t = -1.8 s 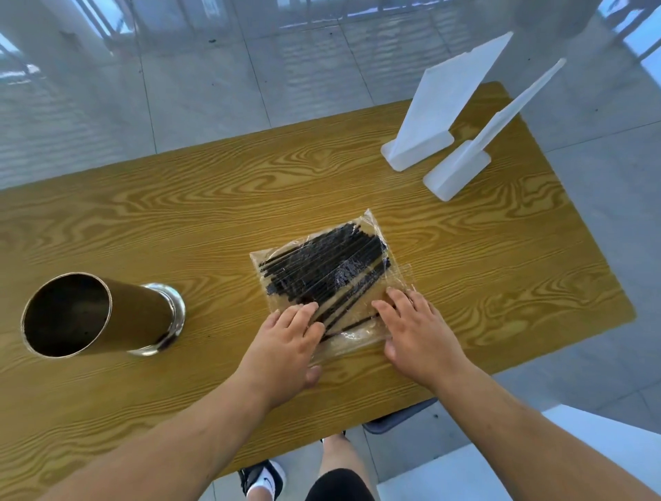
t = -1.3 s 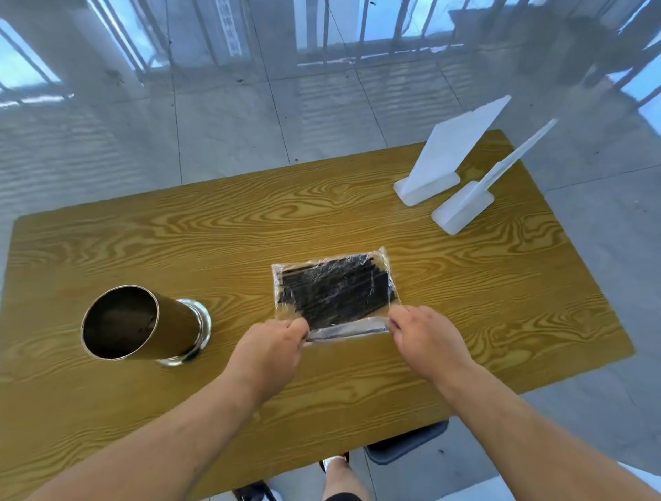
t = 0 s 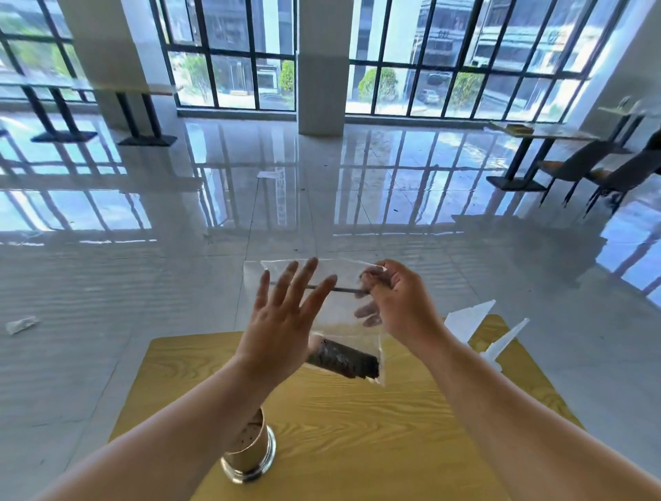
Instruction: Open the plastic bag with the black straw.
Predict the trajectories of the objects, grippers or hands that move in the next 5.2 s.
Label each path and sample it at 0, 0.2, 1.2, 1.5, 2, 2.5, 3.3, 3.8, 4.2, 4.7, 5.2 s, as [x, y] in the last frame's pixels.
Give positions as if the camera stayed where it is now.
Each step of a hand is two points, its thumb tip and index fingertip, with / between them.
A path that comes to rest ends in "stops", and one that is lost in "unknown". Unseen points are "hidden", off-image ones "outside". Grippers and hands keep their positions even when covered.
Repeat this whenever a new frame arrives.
clear plastic bag: [325, 315] [324, 309] [310, 341] [317, 342] [332, 346] [303, 297] [267, 272] [292, 263] [291, 254] [311, 237] [305, 229]
bundle of black straws: [343, 358] [342, 349] [308, 384] [317, 394] [346, 397] [304, 350] [352, 309] [378, 289] [386, 277] [392, 269] [406, 233]
left hand: [323, 341]/[328, 275] [306, 317]/[314, 287] [327, 278]/[305, 278] [328, 267]/[312, 288] [322, 285]/[314, 294] [331, 228]/[334, 235] [190, 190]/[182, 181] [229, 180]/[228, 182] [218, 167]/[228, 176] [207, 161]/[214, 168] [211, 188]/[211, 190]
right hand: [366, 278]/[361, 281] [366, 270]/[361, 275] [351, 291]/[364, 277] [369, 268]/[372, 283] [366, 267]/[373, 269] [384, 312]/[386, 325] [369, 241]/[354, 252] [402, 219]/[391, 228] [416, 204]/[406, 213] [433, 189]/[415, 188] [444, 160]/[432, 158]

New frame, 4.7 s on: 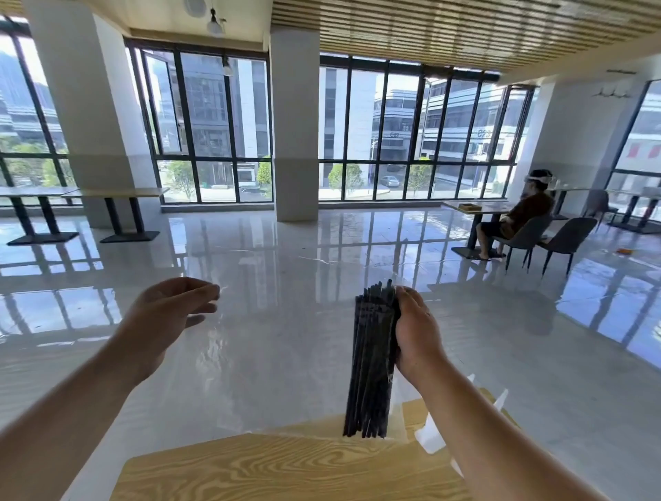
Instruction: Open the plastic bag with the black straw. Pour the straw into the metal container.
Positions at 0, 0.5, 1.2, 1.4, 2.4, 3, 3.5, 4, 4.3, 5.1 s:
clear plastic bag: [299, 341] [294, 336] [303, 340] [304, 351] [314, 460] [303, 485] [275, 471] [240, 459] [242, 451] [256, 440]
bundle of black straws: [372, 359] [379, 328] [329, 384] [331, 399] [351, 498] outside outside outside outside outside
left hand: [213, 287]/[218, 293] [215, 308]/[214, 309] [205, 318]/[205, 318] [210, 326]/[209, 323] [216, 460]/[210, 473] outside outside outside outside outside
right hand: [395, 290]/[380, 291] [398, 272]/[388, 272] [401, 269]/[390, 271] [399, 282]/[388, 285] [394, 368]/[384, 374] [369, 387]/[361, 395] [311, 373]/[306, 386] [247, 366]/[248, 378] [241, 355]/[241, 367] [259, 344]/[259, 354]

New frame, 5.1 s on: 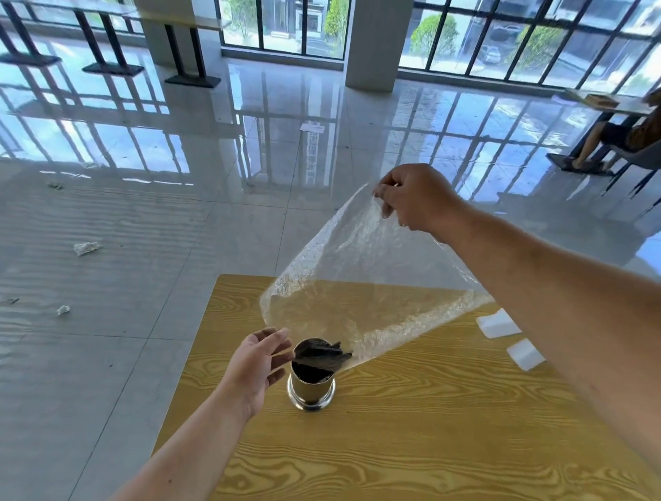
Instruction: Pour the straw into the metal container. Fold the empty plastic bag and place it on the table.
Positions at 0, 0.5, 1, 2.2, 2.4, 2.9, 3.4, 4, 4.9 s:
clear plastic bag: [362, 281] [424, 261] [466, 257] [486, 257] [498, 259] [498, 231] [493, 265] [505, 286] [498, 302]
left hand: [285, 331]/[282, 332] [342, 302]/[327, 293] [385, 284]/[344, 276] [418, 199]/[424, 186] [436, 190]/[441, 178] [445, 198]/[419, 194] [423, 216]/[427, 221] [414, 234]/[439, 229] [446, 275]/[430, 247]
right hand: [382, 187]/[379, 198] [475, 147]/[464, 160] [571, 155]/[558, 163] [531, 315]/[529, 307] [526, 282]/[524, 275] [538, 240]/[549, 235] [558, 249]/[544, 239] [566, 272]/[572, 263] [549, 299]/[542, 295]

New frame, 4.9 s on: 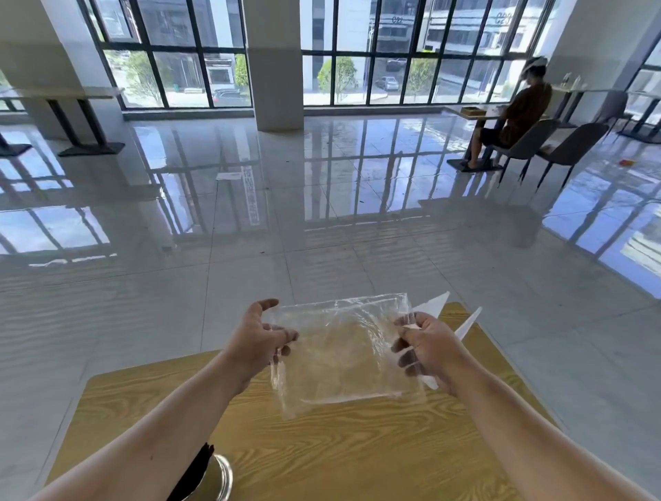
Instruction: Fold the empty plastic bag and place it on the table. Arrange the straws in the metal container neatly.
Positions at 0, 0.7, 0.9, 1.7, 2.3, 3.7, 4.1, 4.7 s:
clear plastic bag: [346, 351] [340, 406] [334, 415] [329, 414] [328, 418] [313, 427] stops
bundle of black straws: [193, 473] [193, 473] [193, 473] [193, 473] [193, 473] [177, 469] stops
left hand: [293, 334]/[277, 305] [296, 396]/[282, 377] [294, 410]/[275, 385] [328, 420]/[318, 391] [328, 423]/[317, 398] [143, 478]/[157, 452] [164, 487]/[169, 464] [174, 461]/[176, 463]
right hand: [401, 330]/[394, 327] [386, 396]/[394, 382] [382, 406]/[391, 388] [327, 416]/[327, 385] [333, 421]/[329, 399] [198, 470]/[203, 434] [180, 452]/[178, 450] [195, 448]/[189, 439]

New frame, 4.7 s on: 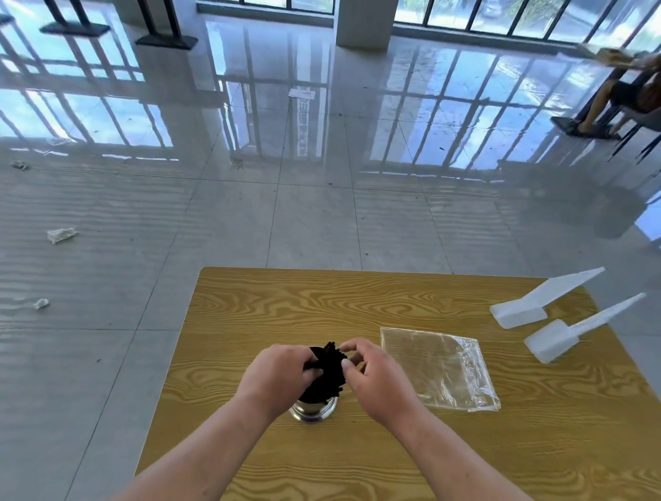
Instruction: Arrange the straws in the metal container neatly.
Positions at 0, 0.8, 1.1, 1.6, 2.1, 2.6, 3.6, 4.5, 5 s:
small bunch of black straws: hidden [313, 289] [347, 308] hidden hidden hidden hidden hidden hidden
left hand: [317, 366]/[316, 367] [270, 273]/[276, 281] [300, 322]/[306, 331] [336, 406]/[325, 375] [327, 377]/[321, 382] [277, 277]/[274, 289] [333, 386]/[319, 372] [330, 360]/[322, 361] [303, 316]/[298, 319]
right hand: [341, 360]/[336, 350] [326, 331]/[318, 327] [341, 287]/[330, 311] [314, 341]/[320, 336] [338, 356]/[339, 362] [367, 303]/[359, 333] [342, 338]/[345, 339] [350, 352]/[345, 359] [356, 341]/[352, 355]

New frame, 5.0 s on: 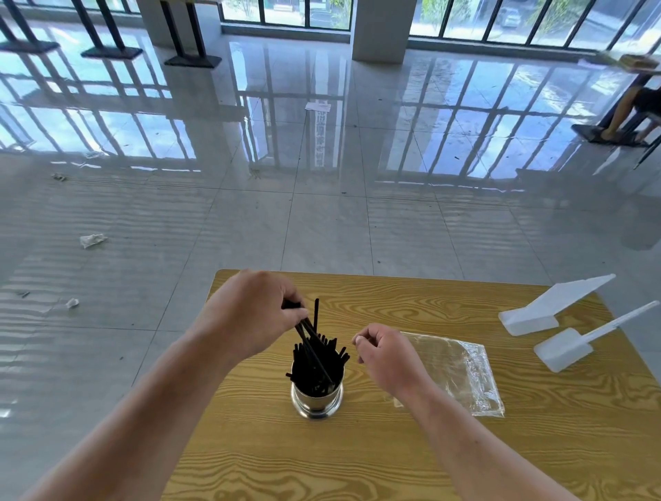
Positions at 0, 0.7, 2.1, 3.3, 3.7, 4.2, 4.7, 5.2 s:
small bunch of black straws: [308, 333] [302, 334] [364, 297] [360, 305] hidden hidden hidden hidden
left hand: [306, 310]/[300, 312] [297, 313]/[292, 314] [314, 308]/[315, 311] [284, 285]/[287, 297] [308, 343]/[293, 320] [312, 343]/[309, 348] [314, 328]/[312, 330] [307, 301]/[303, 300]
right hand: [357, 338]/[354, 351] [351, 296]/[339, 304] [369, 277]/[360, 297] [353, 287]/[344, 315] [319, 349]/[326, 351] [331, 347]/[332, 342] [332, 336]/[333, 333] [338, 329]/[336, 328]

